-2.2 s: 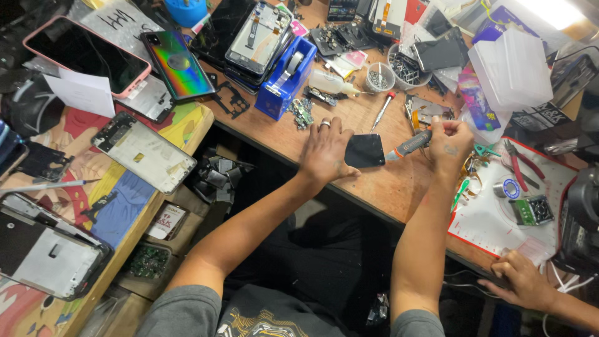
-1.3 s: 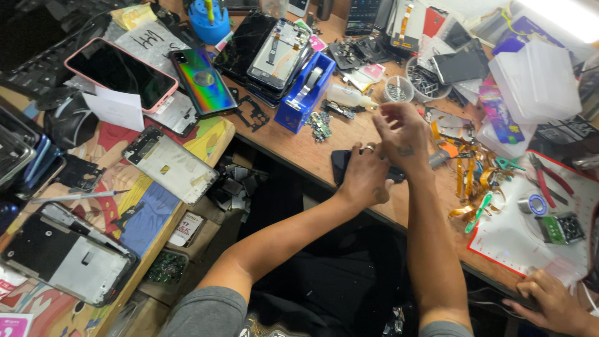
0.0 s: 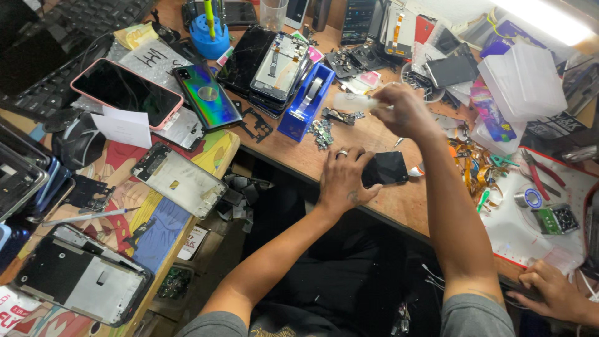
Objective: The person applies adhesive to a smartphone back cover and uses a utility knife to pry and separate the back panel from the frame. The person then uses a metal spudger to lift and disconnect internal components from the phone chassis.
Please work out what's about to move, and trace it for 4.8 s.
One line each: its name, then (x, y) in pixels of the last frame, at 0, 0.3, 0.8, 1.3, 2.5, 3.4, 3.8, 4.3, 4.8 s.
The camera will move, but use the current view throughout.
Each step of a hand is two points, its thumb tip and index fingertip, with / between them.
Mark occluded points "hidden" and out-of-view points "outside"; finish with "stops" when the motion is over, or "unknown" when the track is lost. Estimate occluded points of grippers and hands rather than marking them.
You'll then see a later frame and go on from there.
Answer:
translucent squeeze bottle with yellow nozzle: (358, 103) (418, 113) (435, 165) (454, 174) (445, 195) (446, 187) (444, 181) (445, 169) (404, 115)
left hand: (378, 188)/(372, 153) (374, 184)/(368, 151) (375, 185)/(365, 150) (390, 183)/(380, 149) (398, 176)/(386, 147) stops
right hand: (371, 111)/(372, 97) (435, 119)/(442, 108) (438, 160)/(450, 153) (457, 171)/(452, 162) (440, 194)/(448, 187) (438, 185)/(445, 179) (436, 179)/(443, 173) (446, 163)/(449, 159) (396, 120)/(407, 102)

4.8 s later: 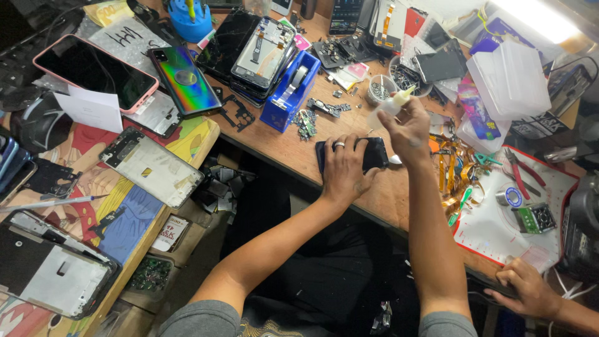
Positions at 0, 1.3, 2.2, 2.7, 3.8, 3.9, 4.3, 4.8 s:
black smartphone: (352, 154) (360, 155) stops
grey and orange utility knife: (415, 153) (432, 137) (447, 155) (445, 160) (436, 164) stops
translucent squeeze bottle with yellow nozzle: (388, 109) (369, 109) stops
left hand: (379, 172)/(363, 139) (386, 171)/(378, 129) (389, 165)/(385, 125) (390, 165)/(383, 126) (390, 162)/(374, 130) (392, 163)/(373, 130) (394, 162)/(374, 128) (397, 161)/(382, 123)
right hand: (380, 113)/(392, 95) (412, 152)/(424, 142) (408, 153)/(413, 153) (407, 154)/(422, 152) (406, 155)/(416, 156) stops

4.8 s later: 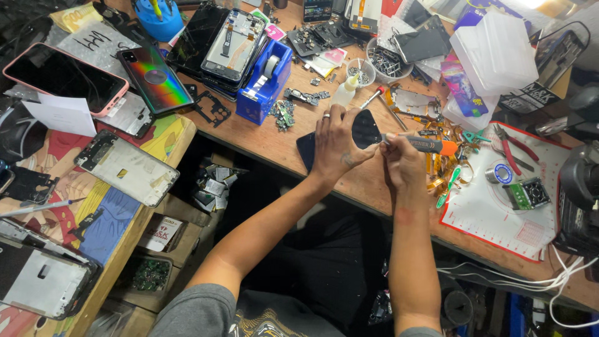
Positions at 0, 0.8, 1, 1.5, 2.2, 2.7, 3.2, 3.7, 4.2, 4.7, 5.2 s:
left hand: (378, 144)/(359, 107) (371, 149)/(358, 111) (373, 148)/(357, 112) (372, 150)/(357, 114) (373, 146)/(357, 113) (373, 148)/(357, 114) (371, 151)/(355, 115) stops
right hand: (393, 137)/(400, 138) (387, 139)/(392, 134) (385, 140)/(393, 136) (382, 143)/(394, 137) (384, 141)/(391, 136) (383, 139)/(387, 136) (382, 142)/(392, 136) (375, 143)/(385, 141) (376, 142)/(384, 141) (392, 138)/(392, 138) (393, 135)/(394, 136)

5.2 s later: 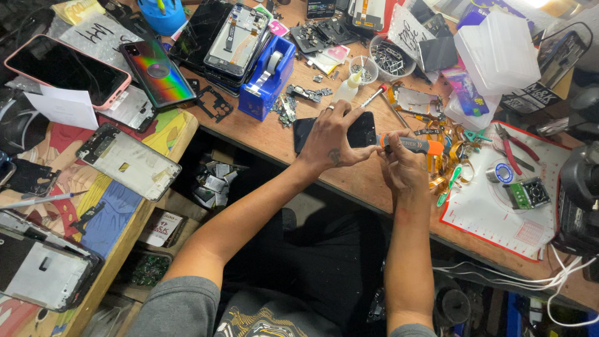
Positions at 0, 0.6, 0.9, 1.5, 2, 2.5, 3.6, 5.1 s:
black smartphone: (335, 133) (336, 131) (335, 132) (334, 131) (334, 131) (334, 131) (339, 139) (348, 145)
left hand: (373, 150)/(361, 108) (366, 144)/(361, 108) (367, 144)/(359, 109) (368, 142)/(361, 108) (370, 137)/(353, 117) (360, 143)/(355, 112) (370, 150)/(354, 116) (367, 150)/(372, 117)
right hand: (395, 133)/(395, 134) (392, 142)/(395, 129) (392, 139)/(394, 130) (392, 137)/(394, 129) (391, 137)/(392, 127) (390, 138)/(391, 128) (395, 131)/(398, 121) (392, 135)/(391, 129)

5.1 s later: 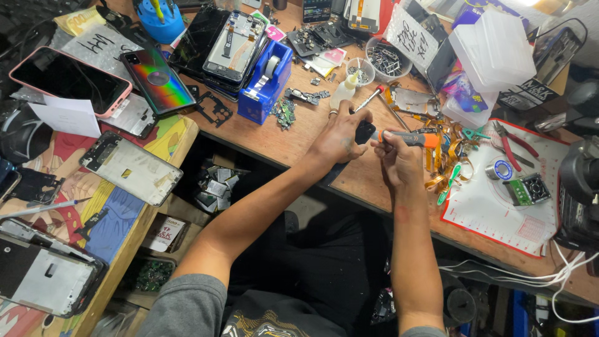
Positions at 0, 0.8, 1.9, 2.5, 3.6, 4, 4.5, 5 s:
black smartphone: (346, 146) (341, 144) (333, 146) (338, 145) (339, 145) (340, 138) stops
grey and orange utility knife: (408, 139) (419, 148) (406, 145) (414, 136) (410, 140) (410, 143) (407, 141) (403, 147)
left hand: (365, 150)/(368, 118) (361, 143)/(373, 120) (356, 151)/(372, 122) (358, 152)/(377, 131) (369, 147)/(370, 117) (355, 148)/(350, 118) (355, 149)/(343, 111) (355, 148)/(340, 110)
right hand: (390, 134)/(389, 129) (390, 138)/(400, 132) (376, 143)/(386, 137) (395, 140)/(394, 132) (387, 138)/(390, 129) (387, 137)/(391, 129) (385, 134)/(388, 131) (375, 139)/(379, 136)

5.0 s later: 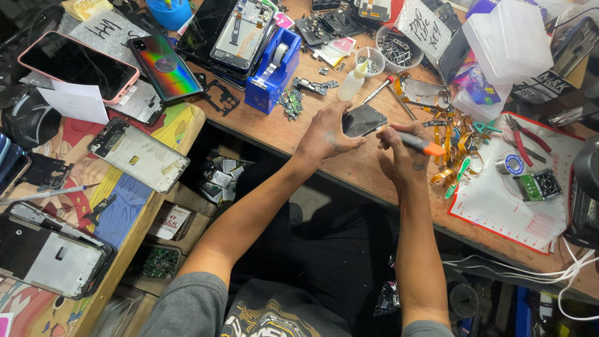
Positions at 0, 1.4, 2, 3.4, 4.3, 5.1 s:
black smartphone: (345, 129) (345, 131) (345, 131) (346, 138) (346, 142) (350, 145)
grey and orange utility knife: (413, 141) (402, 141) (412, 138) (419, 128) (414, 128) (420, 123)
left hand: (363, 142)/(350, 102) (364, 148)/(351, 102) (369, 151)/(355, 106) (363, 158)/(365, 117) (363, 162)/(367, 117) (363, 164)/(369, 125)
right hand: (385, 132)/(389, 130) (377, 135)/(382, 134) (386, 130)/(396, 125) (399, 125)/(401, 123) (399, 126)/(400, 124) (410, 120)/(410, 120)

